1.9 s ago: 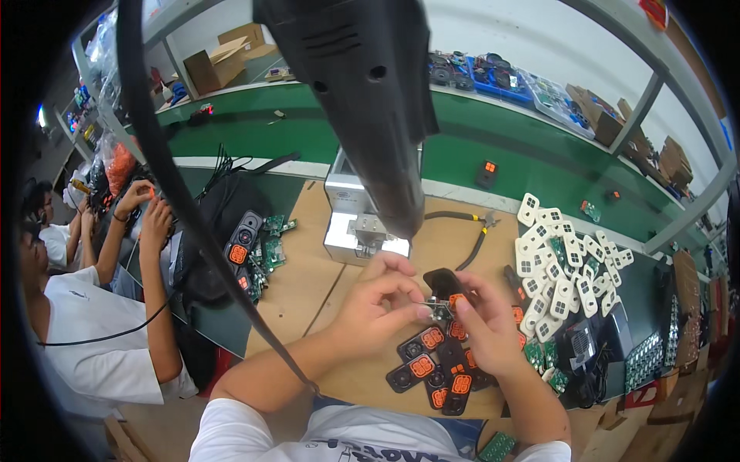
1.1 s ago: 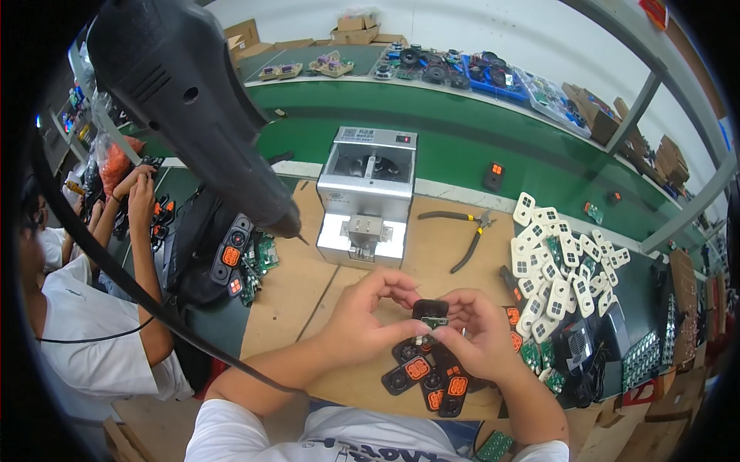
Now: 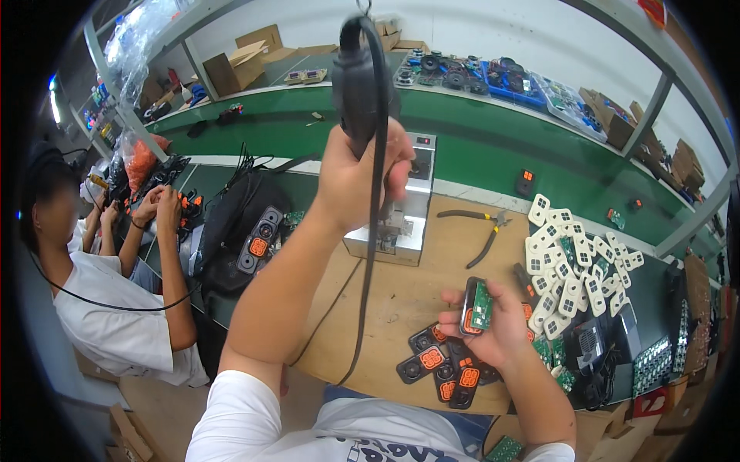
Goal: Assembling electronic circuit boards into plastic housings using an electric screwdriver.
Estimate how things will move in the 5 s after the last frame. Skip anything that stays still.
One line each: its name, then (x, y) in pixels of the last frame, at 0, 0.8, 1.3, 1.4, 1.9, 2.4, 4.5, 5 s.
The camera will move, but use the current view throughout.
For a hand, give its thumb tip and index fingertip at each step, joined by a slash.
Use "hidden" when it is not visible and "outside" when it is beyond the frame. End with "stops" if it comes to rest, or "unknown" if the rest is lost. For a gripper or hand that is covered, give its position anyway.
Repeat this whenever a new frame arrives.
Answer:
dark gray electric screwdriver: (368, 121) (368, 249) (372, 257) (357, 256) (361, 269) (362, 303) (365, 294) (321, 267)
green circuit board: (480, 307) (459, 323) (457, 319) (456, 319) (461, 320) (461, 318) (461, 319) (469, 313)
left hand: (397, 121)/(406, 152) (369, 309)/(472, 272) (362, 297)/(475, 280) (352, 292)/(470, 277) (339, 303)/(475, 286) (387, 344)/(474, 300) (374, 395)/(462, 285) (274, 325)/(422, 264)
right hand: (488, 280)/(461, 287) (478, 282)/(443, 302) (477, 280)/(444, 299) (477, 280)/(443, 299) (481, 279)/(444, 301) (482, 278)/(450, 294) (466, 292)/(453, 287) (456, 306)/(455, 290)

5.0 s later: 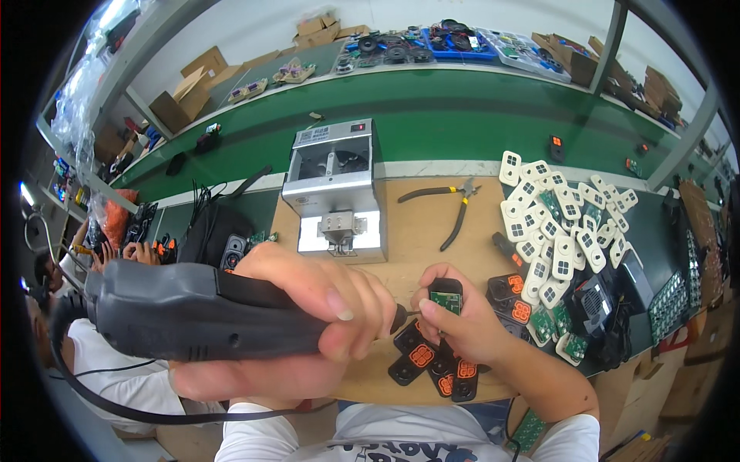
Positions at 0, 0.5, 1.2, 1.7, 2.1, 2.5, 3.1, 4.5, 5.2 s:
dark gray electric screwdriver: (231, 314) (248, 324) (315, 311) (172, 154) (181, 134) (181, 134) (181, 134) (181, 134) (168, 130)
black housing with orange buttons: (445, 300) (443, 303) (446, 304) (455, 268) (469, 172) (418, 159) stops
black housing with orange buttons: hidden hidden hidden hidden hidden hidden (432, 274) (404, 291) (453, 281)
green circuit board: hidden hidden hidden hidden hidden hidden (420, 258) (399, 304) (462, 279)
left hand: (170, 392)/(316, 297) (208, 412)/(364, 319) (378, 353)/(413, 314) (307, 275)/(271, 182) (258, 265)/(251, 244) (266, 245)/(266, 240) (398, 280)/(398, 263) (393, 306)/(382, 284) (168, 151)/(199, 94)
right hand: (425, 301)/(424, 282) (461, 266)/(422, 278) (454, 264)/(423, 286) (462, 254)/(461, 240) (473, 156)/(466, 166) (486, 208)/(496, 200) (441, 264)/(435, 253) (414, 303)/(415, 284) (472, 248)/(445, 258)

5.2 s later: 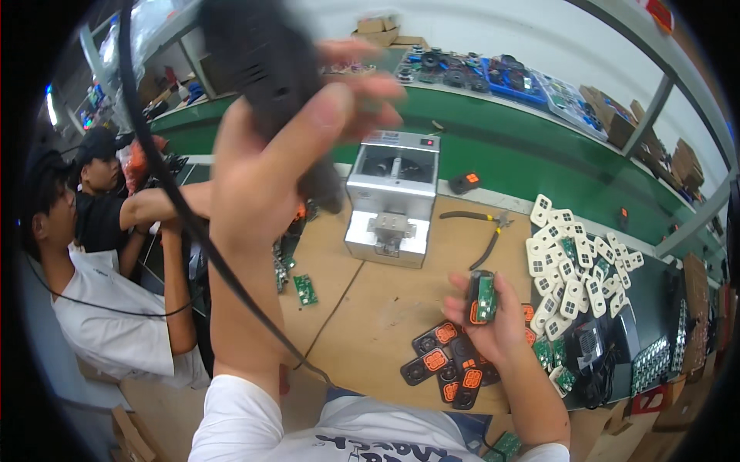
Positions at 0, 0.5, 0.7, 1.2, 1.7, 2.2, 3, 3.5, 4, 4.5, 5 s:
dark gray electric screwdriver: (277, 87) (360, 149) (332, 215) (390, 258) (448, 258) (422, 173) (346, 87) stops
black housing with orange buttons: (480, 298) (471, 314) (467, 305) (467, 316) (443, 323) (416, 330) (510, 182) (527, 191) stops
green circuit board: (487, 298) (469, 312) (458, 310) (462, 324) (464, 314) (465, 304) hidden hidden hidden hidden hidden
black housing with orange buttons: hidden hidden hidden hidden hidden (331, 261) (331, 261) (331, 261) (356, 305) (416, 316) (458, 303)
green circuit board: (305, 289) (305, 289) (305, 289) (305, 289) (305, 289) (305, 289) (305, 289) (316, 291) (328, 294) (342, 297) (454, 309)
left hand: (331, 111)/(330, 66) (342, 141)/(397, 173) (251, 254)/(410, 237) (407, 316)/(462, 288) (448, 310)/(485, 277) (383, 251)/(471, 197) (286, 204)/(270, 141) (326, 273)/(326, 248) (349, 303)/(354, 278) (341, 302)/(334, 291) (445, 314)/(439, 283)
right hand: (501, 272)/(476, 276) (493, 274)/(454, 290) (486, 274)/(445, 295) (480, 280)/(440, 300) (473, 284)/(456, 299) (480, 285)/(452, 286) (525, 163)/(515, 181) (468, 173)/(478, 178) (384, 300)/(392, 291) (422, 310)/(416, 300) (459, 316)/(456, 290)

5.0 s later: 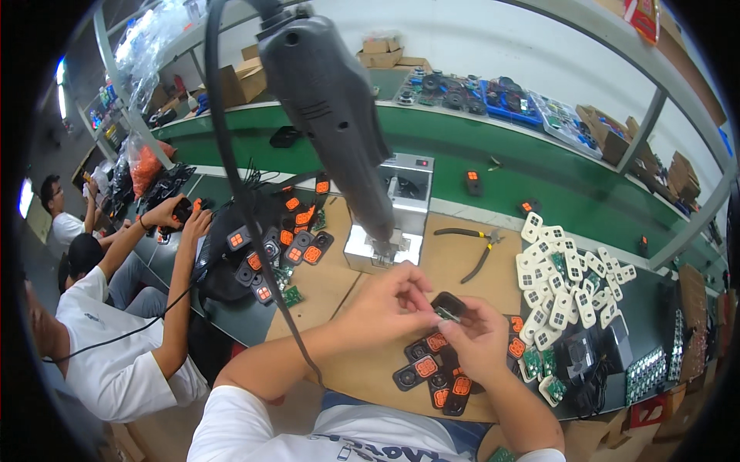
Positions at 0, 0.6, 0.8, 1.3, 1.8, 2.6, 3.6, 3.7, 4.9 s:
dark gray electric screwdriver: (333, 127) (333, 127) (333, 127) (333, 127) (394, 133) (369, 253) (304, 136) (295, 136) (296, 124)
black housing with orange buttons: (449, 308) (447, 313) (441, 316) (437, 312) (461, 320) (456, 322) (470, 315) (469, 315) (509, 197)
green circuit board: (445, 315) (443, 329) (434, 333) (432, 330) (467, 320) (451, 328) hidden hidden (512, 197)
green circuit board: (291, 297) (291, 297) (291, 297) (291, 297) hidden hidden hidden hidden (338, 313)
left hand: (436, 320)/(432, 292) (441, 324)/(444, 304) (436, 325)/(438, 308) (436, 319)/(426, 302) (422, 162)/(433, 169) (427, 302)/(449, 276) (377, 276)/(393, 224) (382, 286)/(382, 236) (335, 325)/(331, 301)
right hand: (450, 323)/(448, 299) (454, 323)/(458, 305) (450, 328)/(456, 310) (455, 311)/(453, 307) (486, 289)/(458, 301) (472, 297)/(430, 319) (478, 289)/(465, 297) (477, 289)/(466, 298) (377, 318)/(366, 324)

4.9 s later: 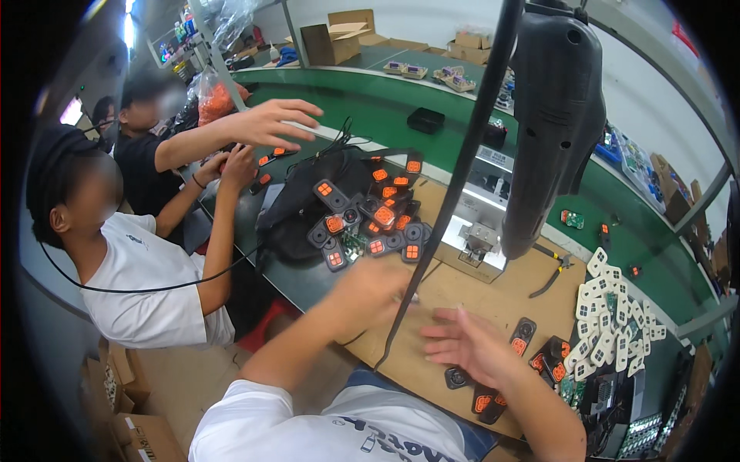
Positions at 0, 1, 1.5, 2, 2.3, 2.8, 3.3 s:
black housing with orange buttons: hidden (448, 271) (520, 305) (519, 306) (517, 319) (519, 325) (514, 338)
green circuit board: (410, 297) (508, 336) (518, 317) (516, 324) (518, 326) (521, 331) (518, 343)
left hand: (403, 308)/(406, 284) (438, 271)/(441, 258) (510, 304)/(515, 294) (505, 304)/(506, 294) (497, 315)/(504, 301) (503, 332)/(512, 310) (496, 347)/(511, 327)
right hand: (452, 311)/(434, 314) (521, 322)/(523, 322) (526, 322)/(528, 305) (516, 330)/(532, 328) (516, 330)/(532, 329) (519, 336)/(533, 318) (508, 349)/(525, 332)

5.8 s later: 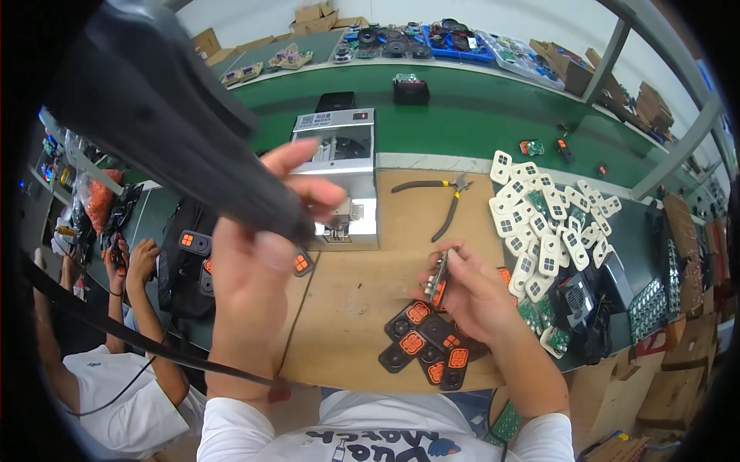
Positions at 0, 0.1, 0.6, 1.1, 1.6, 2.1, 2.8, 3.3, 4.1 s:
dark gray electric screwdriver: (179, 133) (158, 127) stops
black housing with orange buttons: (441, 278) (450, 277) (438, 167) (417, 158) (379, 142) stops
black housing with orange buttons: hidden hidden hidden hidden hidden (276, 297) (286, 286) (326, 289) (426, 284)
green circuit board: hidden hidden hidden hidden hidden (238, 299) (258, 318) (328, 308) (442, 285)
left hand: (299, 253)/(310, 161) (326, 287)/(304, 238) (295, 288)/(282, 272) (231, 282)/(231, 272) (247, 285)/(233, 270) (242, 304)/(231, 283) (259, 331)/(250, 304) (319, 312)/(304, 292) (429, 299)/(424, 275)
right hand: (457, 249)/(441, 254) (455, 246)/(451, 253) (458, 135)/(444, 147) (405, 264)/(405, 260) (354, 349)/(355, 325) (293, 302)/(310, 281) (298, 291)/(300, 267) (342, 301)/(338, 276) (442, 287)/(448, 263)

